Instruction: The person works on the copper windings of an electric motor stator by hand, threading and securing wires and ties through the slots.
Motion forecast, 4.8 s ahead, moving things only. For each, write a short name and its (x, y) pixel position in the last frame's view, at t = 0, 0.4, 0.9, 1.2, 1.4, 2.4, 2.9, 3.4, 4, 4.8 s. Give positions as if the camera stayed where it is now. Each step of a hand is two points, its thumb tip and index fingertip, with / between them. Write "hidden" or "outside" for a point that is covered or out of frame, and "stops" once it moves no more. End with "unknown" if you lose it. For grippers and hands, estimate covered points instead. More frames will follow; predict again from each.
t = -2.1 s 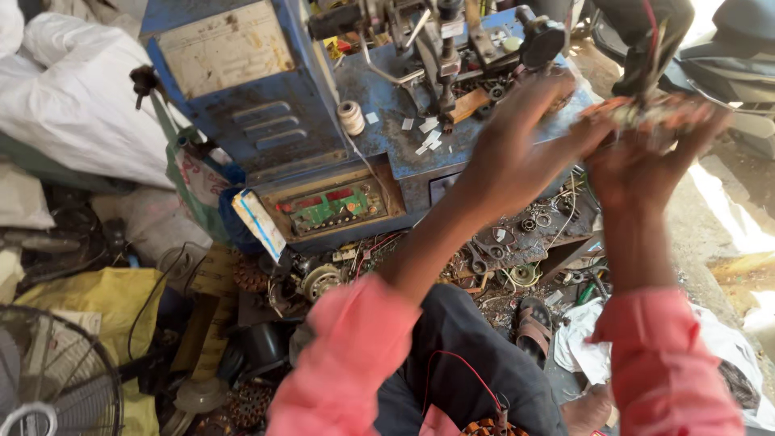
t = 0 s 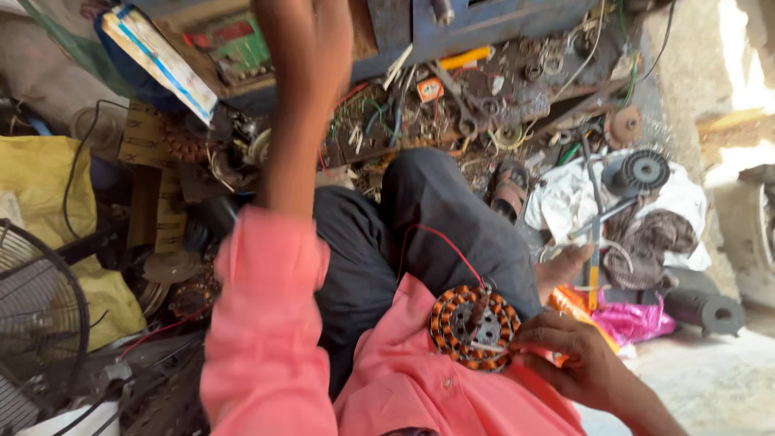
copper-wound stator with long red lead wire: (475, 327) (459, 337) (464, 341) (467, 338) (465, 335) (461, 316) (479, 323) (483, 331) (475, 327) (480, 352)
metal scissors: (463, 103) hidden hidden hidden hidden hidden hidden hidden (512, 210) (524, 126)
left hand: (354, 17)/(346, 18) (459, 366)/(465, 348) (482, 371)/(481, 368) (479, 368)/(478, 366) (480, 368)/(485, 358) (492, 371)/(486, 368) (484, 370)/(490, 371) (476, 356)/(486, 350) (489, 364)/(489, 358) (489, 355)/(478, 353)
right hand: (523, 361)/(514, 344) (512, 374)/(507, 352) (502, 368)/(510, 361) (502, 356)/(517, 359) (517, 377)/(510, 354) unknown

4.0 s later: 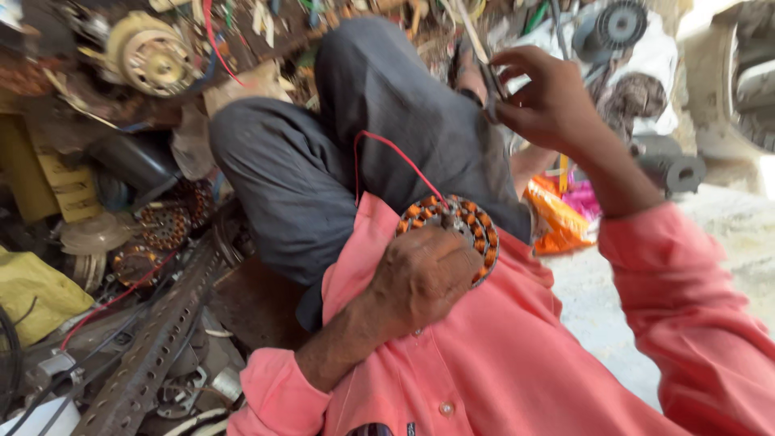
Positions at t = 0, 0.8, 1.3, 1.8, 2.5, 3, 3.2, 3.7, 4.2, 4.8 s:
copper-wound stator with long red lead wire: (449, 236) (457, 250) (449, 234) (450, 232) (453, 232) (455, 230) (454, 228) (456, 234) (457, 235) (452, 231)
metal scissors: (480, 61) outside stops
left hand: (472, 272)/(471, 266) (470, 263)/(459, 263) (465, 254)/(457, 253) (460, 267)/(456, 258) (460, 266)/(458, 261) (457, 257)/(465, 248) (456, 258)/(467, 250) (462, 261)/(468, 251) (456, 262)/(469, 252) (449, 263)/(463, 246)
right hand: (490, 99)/(492, 58) (457, 69)/(457, 59) (482, 264)/(479, 250) (489, 264)/(480, 256) (500, 270)/(478, 260) (488, 260)/(491, 247) (475, 256)/(493, 250) (489, 268)/(482, 252) (476, 266)/(490, 260) (491, 275)/(475, 252)

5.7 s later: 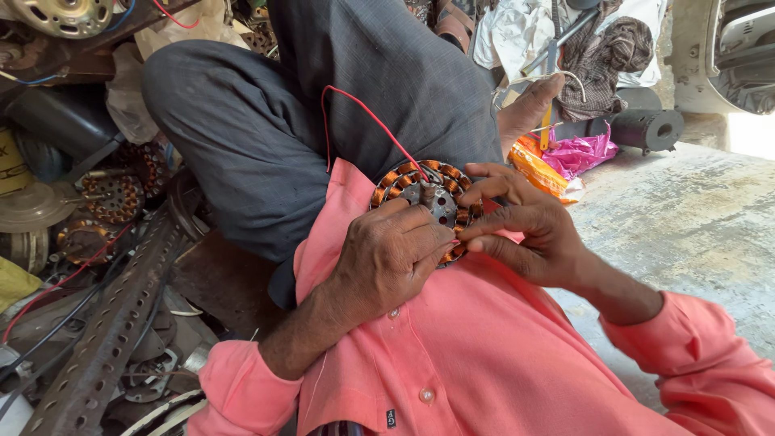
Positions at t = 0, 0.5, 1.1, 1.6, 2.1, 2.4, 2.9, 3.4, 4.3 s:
copper-wound stator with long red lead wire: (426, 208) (426, 210) (432, 224) (436, 227) (437, 215) (434, 211) (431, 210) stops
left hand: (447, 248)/(446, 240) (438, 250)/(443, 246) (423, 257)/(436, 244) (425, 257)/(436, 245) (423, 245)/(431, 232) (428, 242)/(430, 229) (433, 240)/(439, 229) (432, 244)/(441, 234) (413, 229)/(416, 213)
right hand: (470, 248)/(463, 235) (465, 258)/(464, 245) (471, 272)/(450, 257) (453, 273)/(448, 257) (453, 254)/(449, 239) (454, 247)/(453, 236) (457, 244)/(454, 231) (458, 243)/(456, 235) (441, 229)/(437, 223)

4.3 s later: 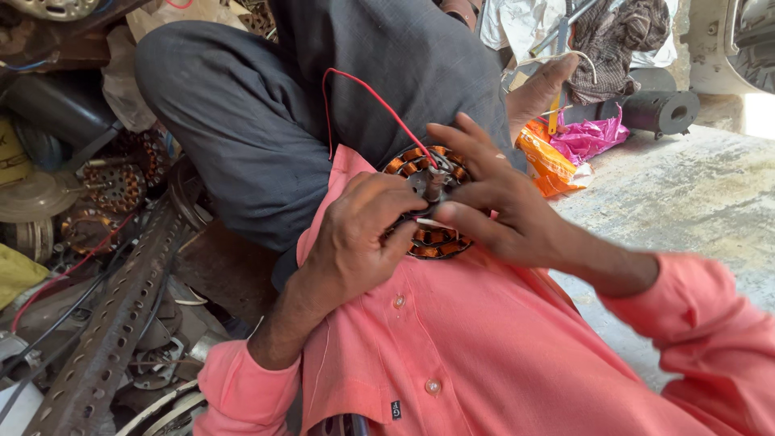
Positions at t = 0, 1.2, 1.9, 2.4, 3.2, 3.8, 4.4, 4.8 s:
copper-wound stator with long red lead wire: (432, 200) (436, 201) (432, 194) (435, 192) (428, 194) (424, 196) (429, 201) (409, 193)
left hand: (416, 220)/(420, 203) (417, 223)/(417, 209) (443, 236)/(446, 227) (433, 232)/(437, 222) (415, 205)/(418, 192) (403, 220)/(396, 199) (387, 198)/(381, 185) (426, 251)/(451, 215)
right hand: (445, 220)/(442, 213) (452, 223)/(442, 214) (460, 241)/(459, 223) (458, 234)/(459, 218) (438, 215)/(432, 207) (448, 214)/(441, 199) (463, 200)/(467, 164) (457, 208)/(451, 176)

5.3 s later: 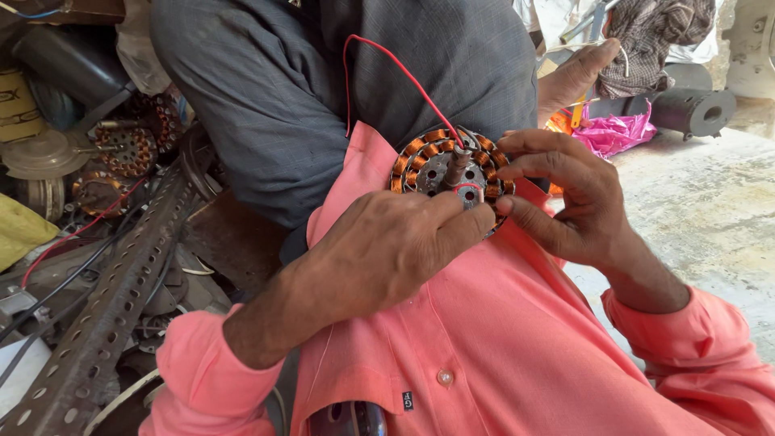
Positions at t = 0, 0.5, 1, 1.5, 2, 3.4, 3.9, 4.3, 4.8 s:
copper-wound stator with long red lead wire: (452, 179) (451, 181) (450, 180) (455, 178) (457, 174) (468, 182) stops
left hand: (455, 242)/(491, 210) (389, 220)/(402, 197) (412, 222)/(415, 205) (427, 219)/(420, 204) (464, 254)/(481, 237) (455, 214)/(446, 202) (464, 234)/(466, 223) (428, 216)/(424, 205) (423, 185)/(422, 178)
right hand: (503, 208)/(506, 179) (467, 249)/(454, 231) (462, 249)/(464, 233) (470, 245)/(472, 226) (500, 172)/(499, 137) (516, 253)/(512, 242) (487, 221)/(489, 201) (477, 214)/(479, 190) (498, 222)/(505, 208)

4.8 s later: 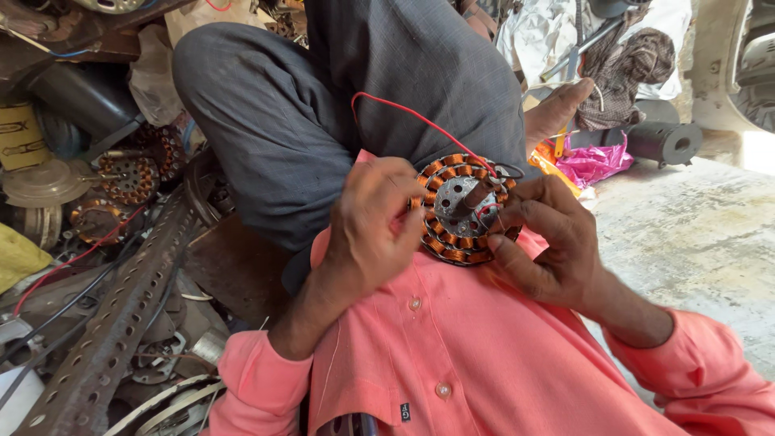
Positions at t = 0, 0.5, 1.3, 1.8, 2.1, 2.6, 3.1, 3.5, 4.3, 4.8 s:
copper-wound stator with long red lead wire: (465, 207) (461, 202) (467, 185) (467, 185) (467, 185) (467, 185) (473, 199) (475, 216) (463, 206) (463, 208)
left hand: (425, 209)/(424, 203) (479, 236)/(467, 236) outside outside outside (423, 142)/(420, 133) (492, 210)/(478, 197) (495, 192)/(489, 174) (476, 262)/(496, 245) (492, 270)/(495, 252)
right hand: (494, 242)/(500, 229) (504, 223)/(515, 219) (474, 79)/(483, 58) (492, 94)/(501, 80) (501, 100)/(509, 87) (517, 186)/(544, 133) (569, 196)/(564, 190) (522, 257)/(514, 241) (508, 281)/(495, 265) (512, 259)/(515, 254)

